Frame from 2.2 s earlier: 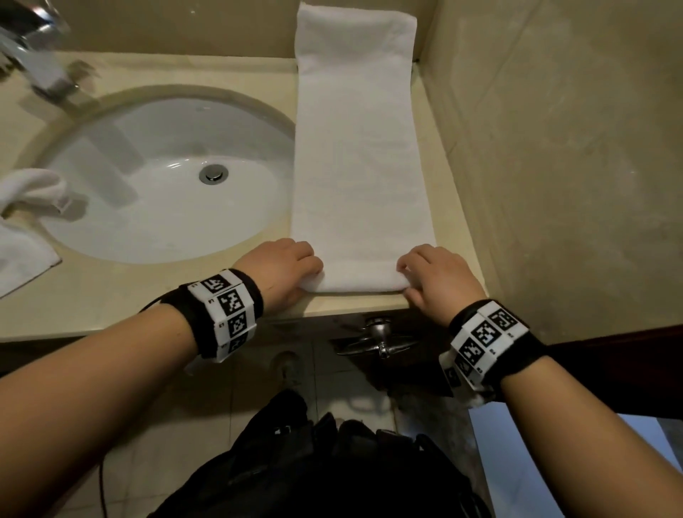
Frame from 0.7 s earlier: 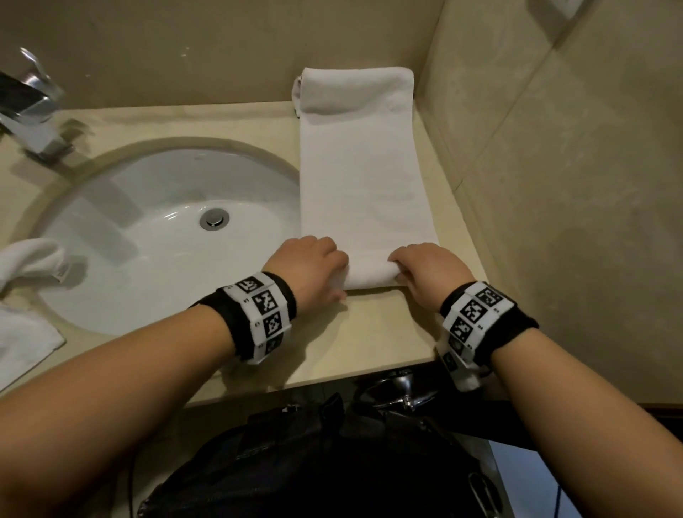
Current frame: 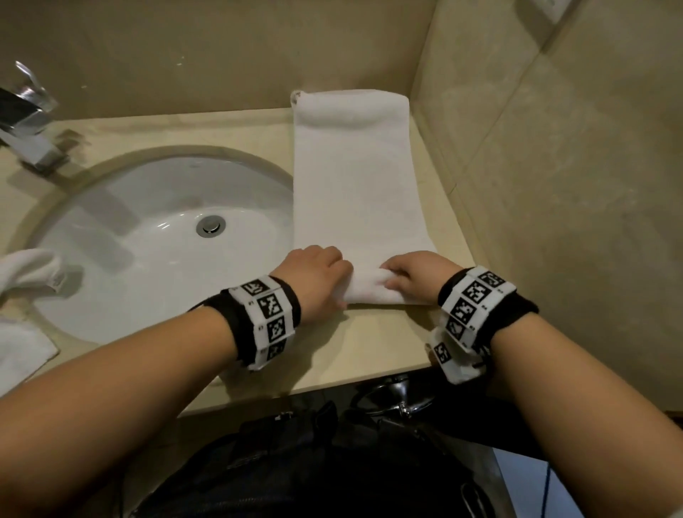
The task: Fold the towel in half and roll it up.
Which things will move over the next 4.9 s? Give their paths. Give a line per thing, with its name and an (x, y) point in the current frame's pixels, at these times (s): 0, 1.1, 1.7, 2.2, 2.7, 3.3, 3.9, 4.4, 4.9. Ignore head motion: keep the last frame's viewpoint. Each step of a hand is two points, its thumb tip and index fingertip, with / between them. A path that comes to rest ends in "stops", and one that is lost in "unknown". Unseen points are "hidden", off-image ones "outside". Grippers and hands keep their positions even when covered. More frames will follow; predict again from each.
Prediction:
white towel with red logo: (356, 203) (360, 209) (360, 210) (363, 219) (351, 231) (364, 238) (370, 260) (364, 263) (364, 274)
left hand: (342, 297)/(348, 266) (344, 307)/(346, 262) (347, 289)/(334, 262) (351, 296)/(345, 263) (362, 296)/(346, 274) (358, 292)/(351, 256) (350, 308)/(350, 244) (359, 293)/(353, 239) (354, 276)/(350, 239)
right hand: (386, 281)/(378, 269) (371, 290)/(375, 274) (365, 280)/(372, 256) (367, 283)/(375, 258) (371, 292)/(375, 255) (376, 298)/(382, 260) (374, 274)/(384, 264) (374, 283)/(377, 248) (369, 276)/(383, 261)

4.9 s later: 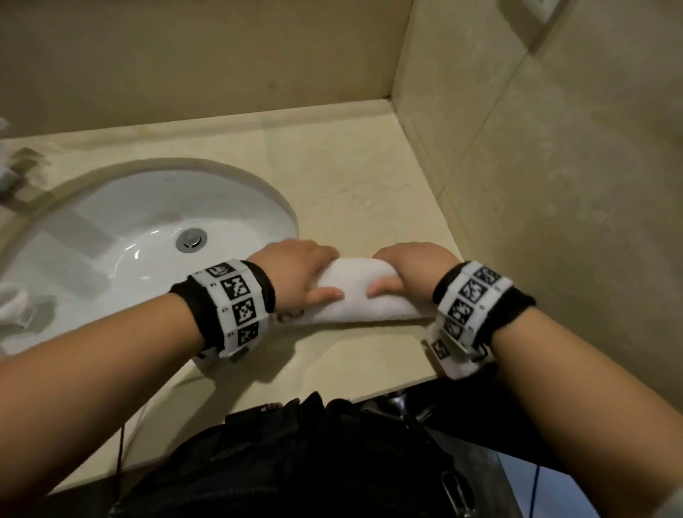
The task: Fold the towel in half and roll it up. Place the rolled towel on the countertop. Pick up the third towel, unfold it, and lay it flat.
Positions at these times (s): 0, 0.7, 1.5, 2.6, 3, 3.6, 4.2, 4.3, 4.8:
white towel with red logo: (354, 290) (345, 292) outside outside stops
white towel with red logo: (14, 308) (14, 308) (14, 308) (14, 308) outside (249, 313) (346, 291) (353, 286) (296, 269)
left hand: (344, 296)/(338, 254) (295, 321)/(308, 268) outside outside outside (179, 353)/(176, 282) (429, 360)/(418, 318) (405, 334)/(410, 316) (315, 190)/(296, 171)
right hand: (360, 293)/(373, 274) (393, 313)/(376, 263) outside outside outside (236, 284)/(263, 266) (438, 281)/(445, 310) (432, 290)/(443, 305) (311, 239)/(329, 152)

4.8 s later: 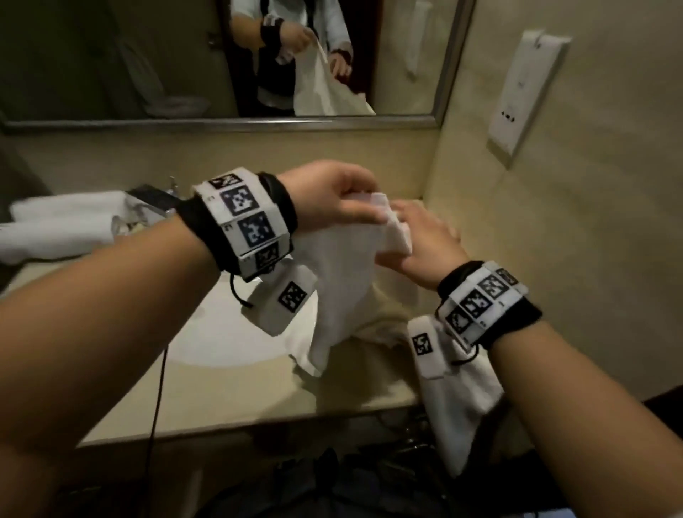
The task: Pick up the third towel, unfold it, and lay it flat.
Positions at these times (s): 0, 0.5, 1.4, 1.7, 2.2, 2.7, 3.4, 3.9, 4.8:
white towel with red logo: (352, 294) (354, 292) (366, 254) (356, 278) (354, 293) (364, 273) (362, 266) (369, 251) (383, 277)
left hand: (387, 208)/(379, 201) (263, 162)/(274, 155) (250, 138)/(258, 140) (275, 193)/(272, 204) (272, 204)/(266, 212) (344, 307)/(343, 310) (363, 308)/(372, 287) (384, 282)/(386, 276) (332, 277)/(343, 267)
right hand: (373, 253)/(386, 209) (384, 285)/(388, 276) (438, 136)/(436, 127) (404, 193)/(405, 187) (401, 222)/(404, 218) (375, 298)/(379, 300) (438, 267)/(426, 258) (405, 313)/(407, 313) (465, 314)/(455, 305)

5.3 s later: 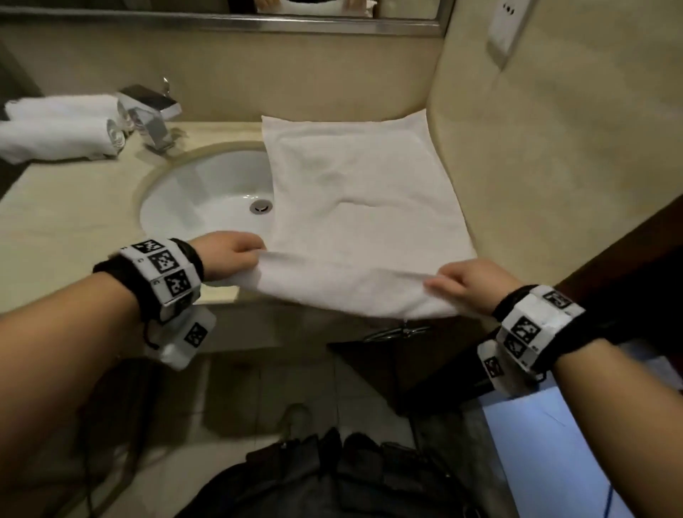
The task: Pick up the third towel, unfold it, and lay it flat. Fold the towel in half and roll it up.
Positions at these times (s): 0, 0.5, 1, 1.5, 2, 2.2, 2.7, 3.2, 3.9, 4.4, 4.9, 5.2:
white towel with red logo: (361, 219) (354, 229) (350, 227) (346, 236) (339, 218) (346, 218) (341, 218) (343, 214) (349, 226) (331, 210) (322, 205) (326, 207)
left hand: (265, 256)/(266, 262) (258, 270)/(259, 262) (258, 272)/(252, 267) (265, 166)/(253, 167) (252, 147)/(257, 146) (261, 145)/(265, 146) (254, 139)/(259, 145) (272, 162)/(269, 161) (246, 278)/(267, 269) (274, 256)/(277, 253) (282, 248)/(283, 246) (293, 227)/(293, 230)
right hand: (424, 284)/(448, 300) (440, 270)/(445, 264) (444, 255)/(447, 260) (408, 166)/(411, 162) (410, 153)/(416, 159) (414, 153)/(420, 159) (407, 151)/(412, 152) (412, 174)/(414, 173) (428, 264)/(429, 264) (247, 276)/(275, 271) (350, 283)/(349, 276) (363, 307)/(368, 314)

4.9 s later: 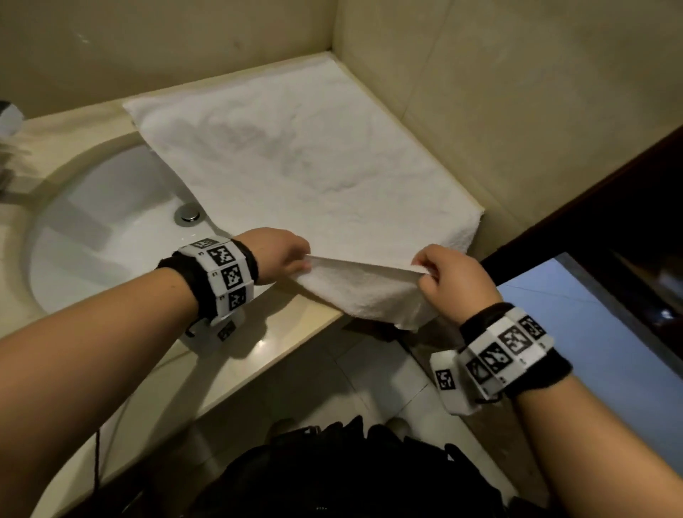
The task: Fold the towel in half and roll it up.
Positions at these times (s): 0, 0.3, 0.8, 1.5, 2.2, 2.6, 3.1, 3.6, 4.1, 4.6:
white towel with red logo: (320, 192) (325, 193) (330, 191) (372, 183) (319, 168) (316, 131) (341, 163) (340, 154) (329, 164) (326, 158)
left hand: (311, 263)/(301, 259) (313, 234)/(304, 236) (317, 216)/(314, 219) (385, 140)/(384, 142) (278, 150)/(280, 151) (238, 81)/(240, 85) (260, 95)/(245, 95) (249, 72)/(252, 78) (242, 81)/(241, 81) (235, 78)/(226, 76)
right hand: (425, 271)/(413, 264) (445, 288)/(449, 292) (482, 284)/(470, 285) (547, 234)/(539, 226) (330, 151)/(330, 155) (251, 110)/(255, 110) (361, 110)/(368, 117) (355, 65)/(360, 75) (329, 71)/(336, 78) (325, 72)/(330, 77)

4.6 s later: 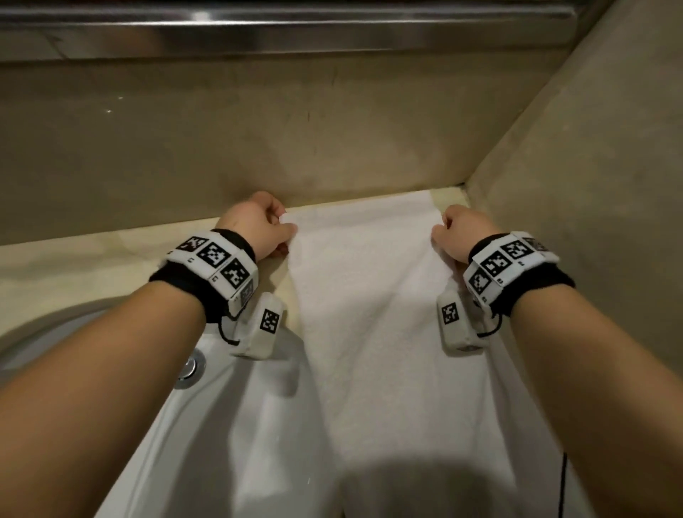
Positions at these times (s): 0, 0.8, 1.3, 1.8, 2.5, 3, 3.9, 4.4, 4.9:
white towel with red logo: (393, 352) (403, 376) (411, 390) (423, 418) (444, 462) (432, 487) outside outside outside
left hand: (294, 222)/(283, 216) (310, 244)/(304, 249) (311, 249)/(303, 255) (326, 281)/(315, 293) (364, 388)/(353, 399) (349, 408)/(346, 395) outside/(362, 514) outside outside
right hand: (438, 227)/(445, 232) (448, 260)/(462, 274) (471, 281)/(482, 286) (490, 319)/(498, 332) (522, 374)/(532, 370) (513, 437)/(520, 447) outside outside outside

